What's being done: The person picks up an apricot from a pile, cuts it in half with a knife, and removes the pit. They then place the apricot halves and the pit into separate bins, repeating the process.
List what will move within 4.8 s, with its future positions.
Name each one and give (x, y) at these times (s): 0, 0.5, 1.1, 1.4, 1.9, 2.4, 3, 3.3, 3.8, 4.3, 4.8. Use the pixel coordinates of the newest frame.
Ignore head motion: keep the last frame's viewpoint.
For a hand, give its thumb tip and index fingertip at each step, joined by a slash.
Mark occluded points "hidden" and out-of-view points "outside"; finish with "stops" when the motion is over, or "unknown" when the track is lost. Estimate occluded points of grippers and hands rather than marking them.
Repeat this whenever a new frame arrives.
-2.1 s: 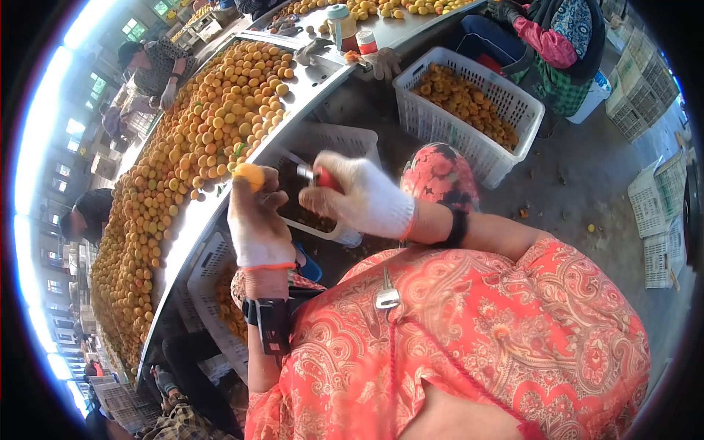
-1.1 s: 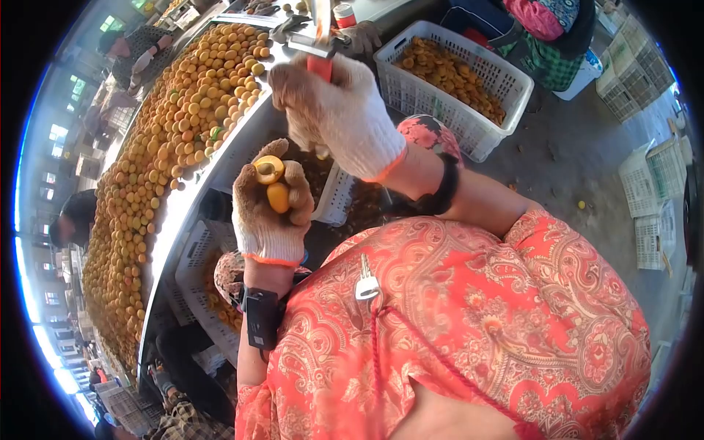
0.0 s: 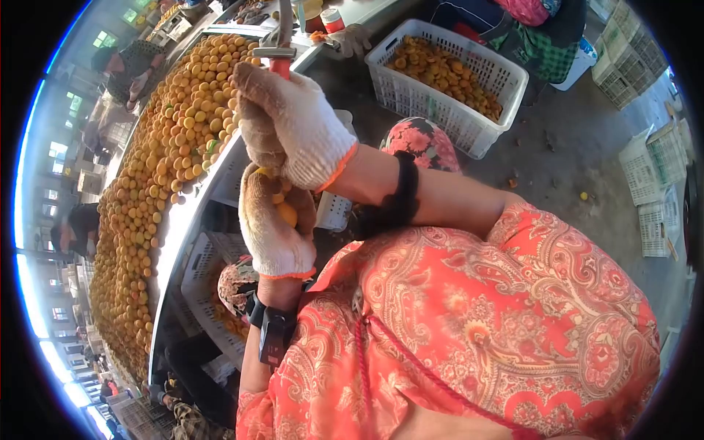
red-handled knife: (279, 58) (283, 67) (266, 132) (295, 131) (297, 165) (305, 197) (288, 167) (260, 164) (261, 175) (264, 181) (269, 176)
orange apricot: (279, 201) (255, 190) (249, 213) (188, 272) hidden hidden hidden hidden hidden hidden hidden
yellow apricot: hidden hidden hidden hidden hidden hidden (189, 158) (199, 169) (218, 167) (216, 170) (238, 163)
left hand: (266, 176)/(276, 184) (234, 171)/(261, 172) (225, 191)/(246, 190) (172, 257)/(183, 253) (156, 308)/(160, 311) (196, 168)/(197, 167) (191, 162)/(189, 149) (210, 177)/(199, 150) (220, 178)/(217, 149) (208, 176)/(215, 154) (218, 163)/(227, 141)
right hand: (237, 77)/(248, 108) (255, 93)/(267, 113) (254, 170)/(260, 169) (282, 158)/(293, 161) (299, 183)/(304, 175) (315, 205)/(320, 196) (291, 177)/(300, 172) (259, 177)/(270, 174) (259, 195)/(278, 188) (259, 206)/(278, 194) (282, 200)/(288, 187)

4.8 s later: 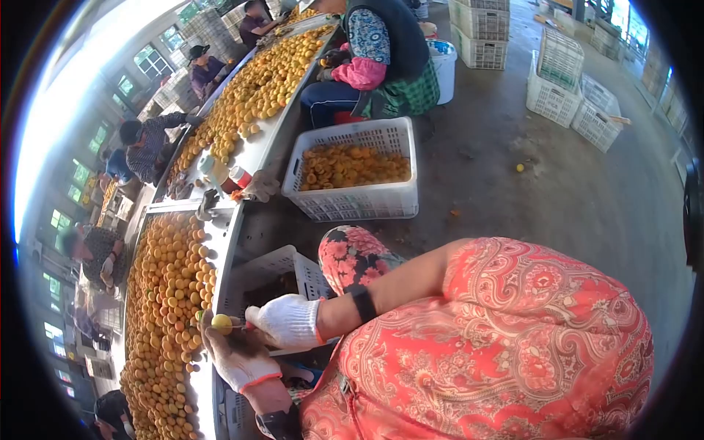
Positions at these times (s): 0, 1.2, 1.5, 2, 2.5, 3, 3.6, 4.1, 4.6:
red-handled knife: (244, 326) (249, 313) (246, 310) (253, 309) (251, 303) (251, 298) (255, 300) (257, 299) (251, 308)
yellow apricot: (221, 324) (217, 309) (217, 312) (230, 307) (226, 301) (228, 291) (237, 297) (235, 298) (229, 310)
left hand: (207, 329)/(207, 312) (223, 316)/(216, 302) (217, 317)/(217, 306) (221, 310)/(229, 300) (218, 308)/(227, 293) (227, 298)/(226, 282) (227, 305)/(241, 291) (230, 304)/(234, 290) (227, 315)/(224, 301)
right hand: (259, 337)/(261, 328) (258, 324)/(260, 313) (252, 323)/(258, 310) (258, 322)/(263, 310) (256, 316)/(260, 302) (257, 308)/(262, 296) (262, 311)/(263, 299) (264, 310)/(267, 301) (258, 317)/(262, 308)

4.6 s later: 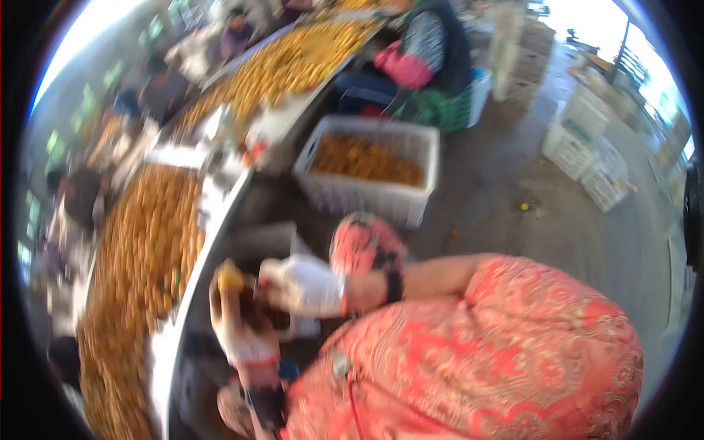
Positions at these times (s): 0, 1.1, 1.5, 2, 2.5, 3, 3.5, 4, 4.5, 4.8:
red-handled knife: (256, 284) (264, 297) (262, 299) (264, 298) (260, 257) (235, 252) (235, 257) (240, 305) (264, 230) (245, 266)
yellow apricot: (230, 280) (226, 295) (234, 295) (232, 293) (227, 297) hidden hidden hidden (258, 308) (262, 320)
left hand: (226, 286)/(225, 269) (222, 303)/(224, 283) (213, 303)/(235, 281) (217, 297)/(236, 283) (218, 303)/(234, 284) (225, 281)/(232, 261) (240, 257)/(261, 241) (241, 300)/(281, 292) (251, 292)/(273, 310) (237, 302)/(263, 309)
right hand: (263, 295)/(268, 286) (266, 313)/(278, 299) (267, 313)/(274, 297) (274, 312)/(278, 296) (253, 283)/(266, 276) (235, 269)/(241, 262) (241, 275)/(244, 264) (255, 315)/(254, 299) (253, 257)/(257, 265) (243, 290)/(253, 281)

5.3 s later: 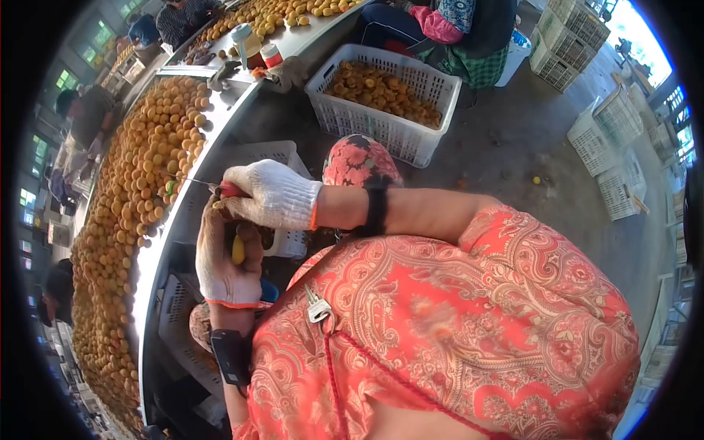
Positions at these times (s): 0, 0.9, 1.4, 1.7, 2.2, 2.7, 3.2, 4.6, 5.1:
red-handled knife: (219, 187) (265, 79) (255, 97) (258, 90) (256, 108) (265, 113) (236, 167) (239, 176) (220, 201)
yellow apricot: (236, 242) (249, 223) (255, 222) (264, 228) (268, 230) (263, 209) (248, 233) (203, 228) (189, 226)
left hand: (210, 204)/(232, 194) (255, 216)/(254, 196) (271, 219)/(264, 203) (270, 214)/(265, 209) (279, 216)/(277, 209) (265, 200)/(257, 188) (229, 204)/(251, 217) (160, 224)/(199, 198) (197, 235)/(189, 202)
right hand: (229, 203)/(233, 193) (216, 94)/(233, 128) (205, 117)/(222, 144) (225, 107)/(241, 138) (227, 126)/(239, 144) (236, 124)/(248, 138) (236, 193)/(232, 182) (235, 200)/(242, 200) (225, 217)/(233, 211)

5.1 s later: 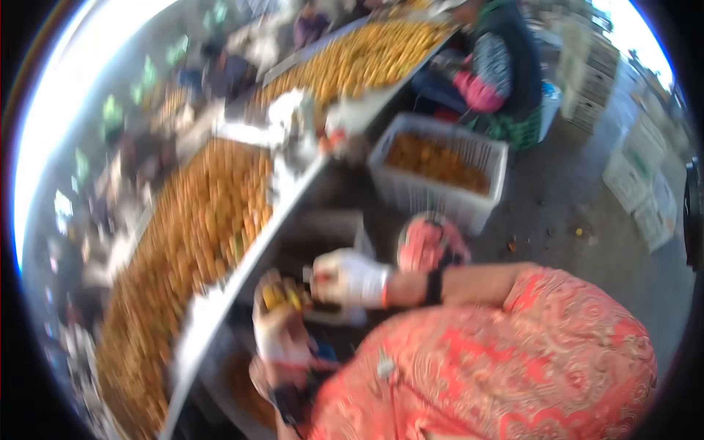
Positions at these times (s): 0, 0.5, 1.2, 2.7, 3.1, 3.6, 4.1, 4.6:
red-handled knife: (311, 276) (323, 268) (335, 259) (302, 284) (306, 288) (306, 287) (308, 280) (311, 275)
yellow apricot: (280, 297) (228, 339) hidden hidden hidden hidden hidden hidden
orange apricot: hidden hidden hidden (262, 285) (267, 286) (274, 282) (284, 273) (292, 269)
left hand: (291, 307)/(279, 274) (238, 337)/(230, 326) (214, 282)/(211, 273) (265, 297)/(252, 266) (271, 290)/(250, 264) (263, 286)/(271, 264) (276, 279)/(291, 263) (287, 274)/(288, 261)
right hand: (317, 291)/(323, 285) (328, 285)/(332, 281) (336, 273)/(342, 274) (306, 300)/(312, 290) (310, 302)/(318, 288) (309, 302)/(315, 287) (312, 297)/(315, 280) (318, 293)/(324, 279)

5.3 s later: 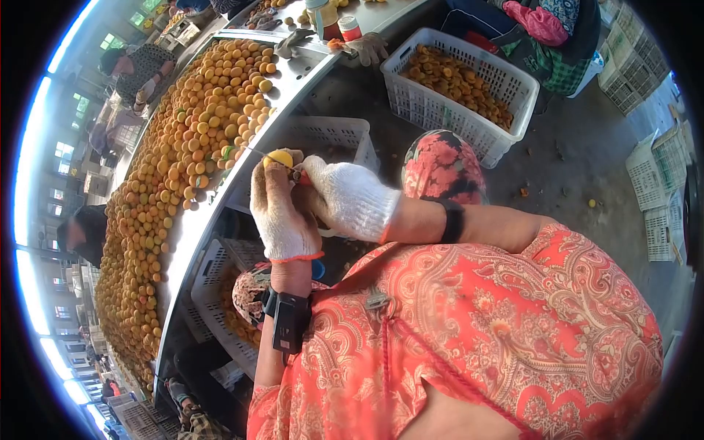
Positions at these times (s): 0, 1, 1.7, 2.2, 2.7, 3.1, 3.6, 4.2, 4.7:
red-handled knife: (299, 174) (286, 143) (275, 175) (294, 105) (335, 72) (338, 69) (346, 73) (320, 116) (302, 190)
orange apricot: (278, 162) hidden hidden (295, 203) (315, 197) (324, 201) (327, 193) (303, 198) (314, 225)
left hand: (264, 165)/(286, 156) (284, 169)/(294, 155) (280, 175)/(310, 171) (277, 188)/(297, 186) (296, 175)/(318, 184) (302, 177)/(311, 192) (345, 182)/(342, 184) (290, 177)/(311, 182) (274, 186)/(303, 187)
right hand: (304, 195)/(307, 174) (278, 161)/(294, 161) (285, 187)/(294, 168) (266, 144)/(282, 144) (282, 79)/(295, 113) (289, 70)/(302, 111) (308, 79)/(345, 116) (301, 145)/(307, 145) (312, 206)/(298, 193)

